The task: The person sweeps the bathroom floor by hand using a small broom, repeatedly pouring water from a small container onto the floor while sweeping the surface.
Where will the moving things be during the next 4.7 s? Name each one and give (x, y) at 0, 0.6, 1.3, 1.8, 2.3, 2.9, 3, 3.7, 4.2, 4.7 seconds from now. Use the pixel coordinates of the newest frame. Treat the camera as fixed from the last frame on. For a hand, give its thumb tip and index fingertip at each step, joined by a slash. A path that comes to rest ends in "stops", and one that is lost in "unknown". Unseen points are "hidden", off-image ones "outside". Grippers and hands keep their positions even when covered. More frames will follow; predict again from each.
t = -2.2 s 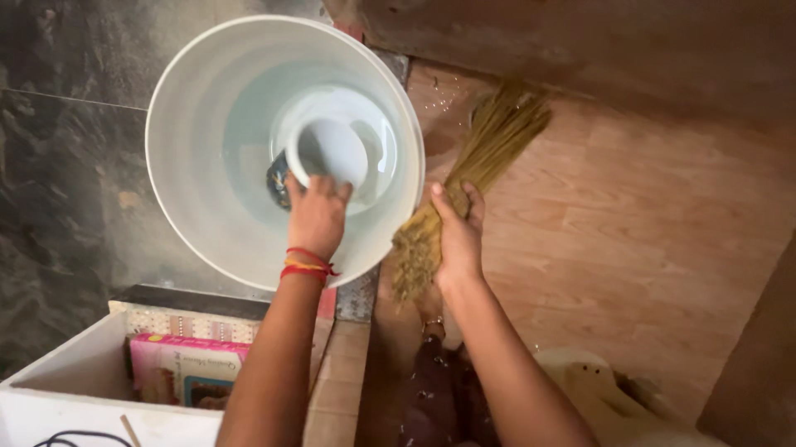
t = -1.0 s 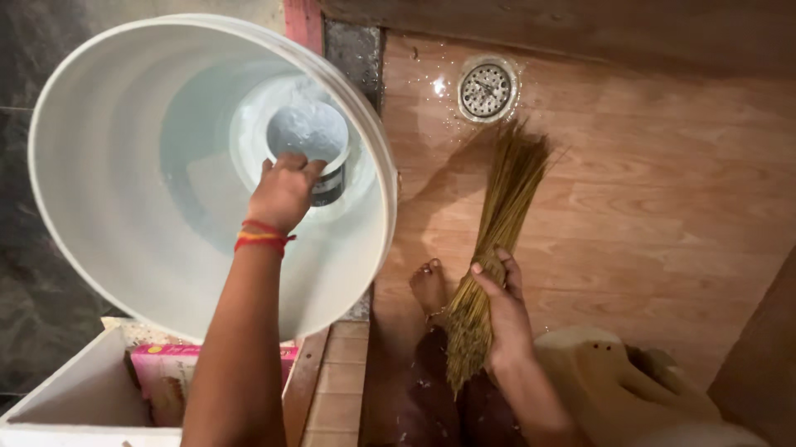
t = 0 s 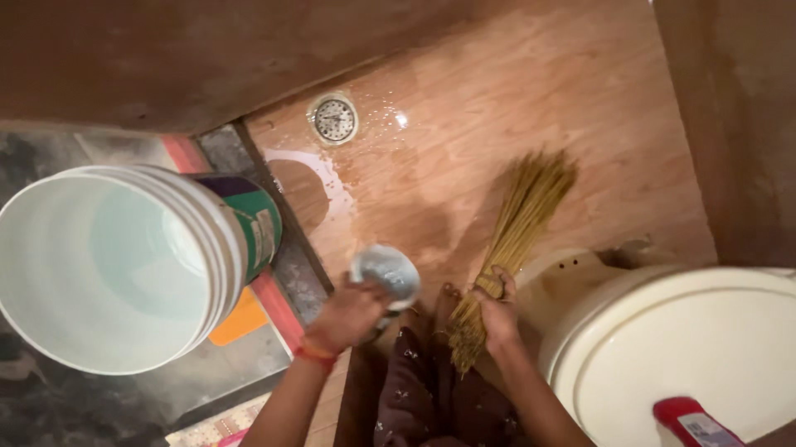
small black container with white inside: (384, 281) (434, 286) (445, 226) (395, 239) (419, 212) (425, 198) (419, 198) (425, 184) (437, 170) (425, 168)
straw hand broom: (511, 248) (532, 267) (510, 260) (494, 237) (530, 205) (500, 157) (465, 160) (518, 139) (532, 108) (527, 91)
left hand: (378, 315)/(389, 298) (437, 316)/(442, 301) (449, 266)/(444, 258) (410, 269)/(405, 260) (430, 240)/(429, 233) (441, 229)/(438, 218) (434, 228)/(433, 217) (437, 213)/(439, 204) (445, 199)/(447, 190) (434, 195)/(434, 188)
right hand: (472, 289)/(492, 267) (498, 301)/(515, 284) (492, 301)/(499, 284) (453, 271)/(455, 261) (483, 237)/(495, 227) (467, 216)/(476, 206) (461, 228)/(465, 213) (491, 211)/(498, 195) (518, 168)/(525, 152) (519, 153)/(520, 135)

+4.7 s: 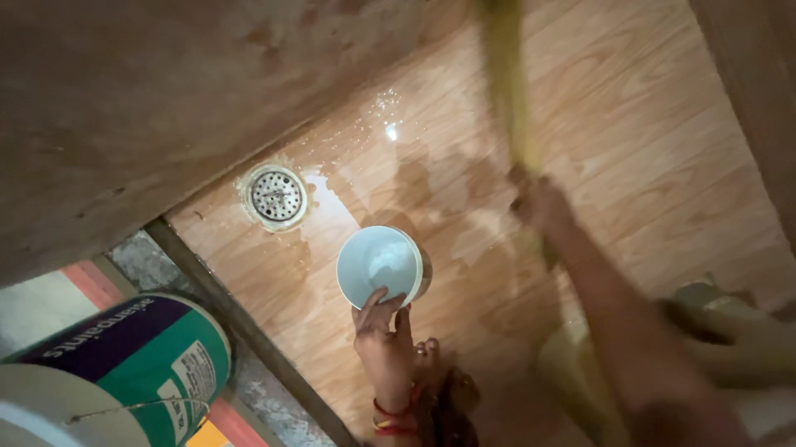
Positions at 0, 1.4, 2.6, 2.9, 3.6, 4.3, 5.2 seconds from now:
small black container with white inside: (383, 268) (260, 391) outside outside outside outside (298, 446)
straw hand broom: (516, 118) (321, 237) (350, 376) (396, 326) (522, 402) (498, 347) (549, 299)
left hand: (402, 305)/(400, 297) (300, 406)/(287, 406) outside outside outside outside outside
right hand: (518, 203)/(516, 177) (350, 310)/(343, 288) (433, 442)/(424, 425) (466, 407)/(447, 388) outside/(493, 431) (511, 431)/(509, 395) (498, 346)/(499, 330)

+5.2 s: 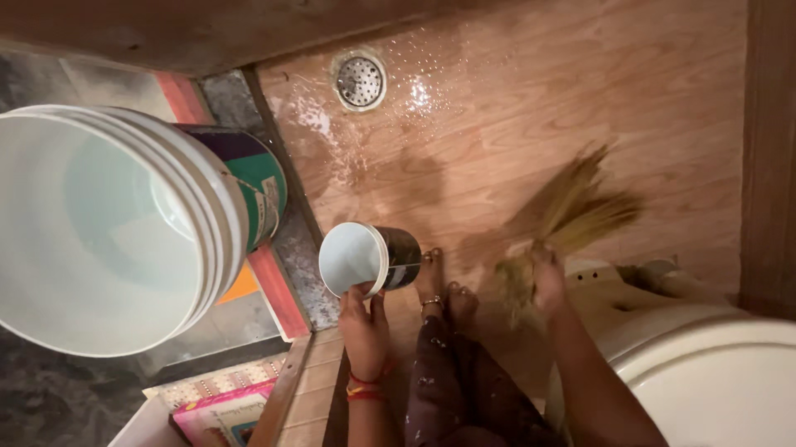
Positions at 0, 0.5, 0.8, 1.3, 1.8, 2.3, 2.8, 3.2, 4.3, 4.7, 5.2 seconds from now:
small black container with white inside: (368, 258) (391, 226) (415, 211) (465, 188) (513, 166) (498, 142) (459, 163) (420, 187) (324, 280) (358, 297) (344, 302)
straw hand broom: (562, 226) (520, 198) (554, 181) (626, 225) (605, 150) (612, 99) (594, 104) (523, 128) (322, 168) (353, 178) (378, 226)
left hand: (379, 292)/(369, 286) (399, 260)/(393, 251) (419, 247)/(418, 236) (464, 227)/(467, 217) (510, 201)/(514, 191) (498, 177)/(498, 168) (464, 194)/(457, 186) (426, 218)/(419, 211) (352, 297)/(342, 294) (373, 326)/(372, 315) (365, 327)/(357, 317)
right hand: (510, 253)/(512, 245) (500, 255)/(505, 240) (506, 204)/(503, 201) (573, 231)/(574, 223) (566, 205)/(570, 198) (591, 116)/(603, 109) (568, 139)/(573, 124) (524, 201)/(525, 185) (323, 219)/(326, 199) (364, 242)/(364, 225) (430, 288)/(418, 267)

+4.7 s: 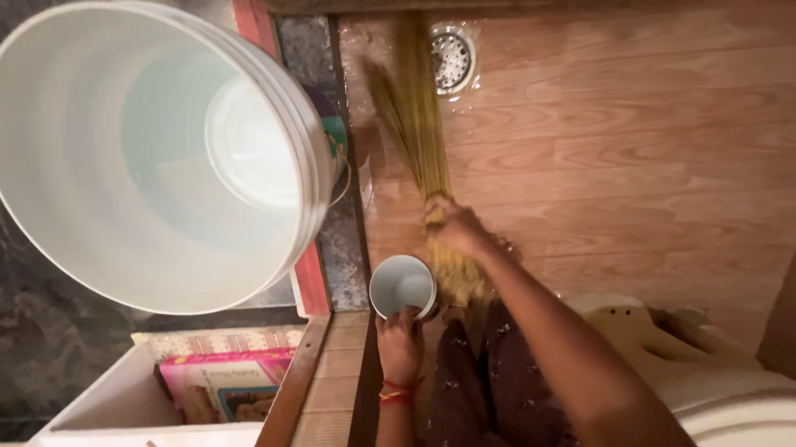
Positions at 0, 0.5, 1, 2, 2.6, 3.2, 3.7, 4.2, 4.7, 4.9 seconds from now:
small black container with white inside: (404, 288) (389, 291) (418, 292) (452, 267) (538, 206) (581, 155) (615, 138) (580, 125) (631, 173) (745, 277)
straw hand broom: (425, 161) (436, 217) (475, 241) (579, 257) (574, 202) (650, 239) (748, 303) (655, 110) (640, 298) (567, 317)
left hand: (415, 321)/(416, 310) (406, 321)/(400, 309) (428, 320)/(422, 303) (460, 297)/(459, 277) (535, 246)/(542, 229) (565, 196)/(579, 186) (595, 172)/(609, 165) (559, 160)/(574, 152) (646, 229)/(635, 223) (741, 320)/(730, 317)
right hand: (423, 231)/(425, 214) (478, 294)/(468, 269) (512, 292)/(497, 289) (538, 286)/(543, 273) (539, 250)/(546, 242) (607, 242)/(615, 239) (678, 289)/(697, 286) (618, 201)/(623, 177) (594, 293)/(604, 296) (585, 294)/(598, 292)

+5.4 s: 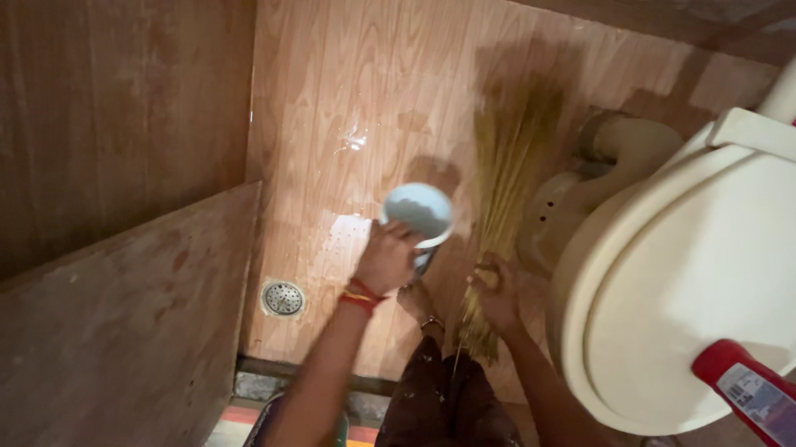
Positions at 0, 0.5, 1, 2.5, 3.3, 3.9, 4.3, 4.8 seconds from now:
small black container with white inside: (417, 221) (453, 222) (364, 238) (347, 283) (365, 354) (396, 384) (405, 397) (401, 388)
straw hand broom: (501, 211) (509, 206) (513, 176) (356, 112) (391, 262) (469, 305) (440, 297) (389, 306)
left hand: (422, 256)/(427, 238) (420, 189)/(427, 180) (338, 247)/(338, 241) (364, 290)/(356, 286) (384, 357)/(375, 353) (420, 386)/(410, 384) (427, 397)/(416, 396) (423, 391)/(415, 386)
right hand: (471, 280)/(486, 256) (486, 272)/(499, 245) (500, 237)/(516, 212) (372, 137)/(378, 135) (428, 306)/(415, 276) (470, 349)/(471, 331) (460, 345)/(451, 330) (437, 338)/(423, 325)

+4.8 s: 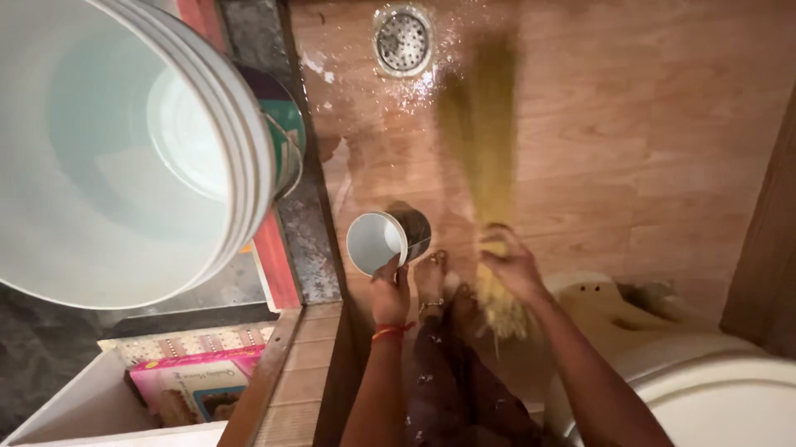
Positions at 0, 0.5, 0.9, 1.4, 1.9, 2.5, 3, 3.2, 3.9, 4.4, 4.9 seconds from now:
small black container with white inside: (387, 240) (374, 214) (379, 218) (377, 247) (397, 263) (447, 364) (504, 350) (517, 327) (525, 328) (496, 351) outside
straw hand broom: (493, 186) (491, 113) (498, 101) (380, 125) (414, 152) (493, 295) (454, 186) (560, 219) (526, 230) (502, 238) (433, 321)
left hand: (404, 265)/(400, 254) (395, 237)/(389, 225) (409, 237)/(397, 223) (406, 254)/(395, 246) (429, 265)/(414, 262) (470, 347)/(470, 352) (530, 331)/(527, 336) (548, 312)/(545, 316) (552, 307)/(550, 306) (525, 338)/(520, 341) outside
right hand: (482, 253)/(488, 233) (471, 163)/(476, 148) (462, 145)/(473, 121) (392, 177)/(383, 148) (441, 192)/(423, 168) (548, 284)/(527, 283) (539, 168)/(540, 163) (601, 182)/(576, 187) (542, 199)/(535, 211) (541, 212)/(522, 224) (487, 283)/(470, 291)

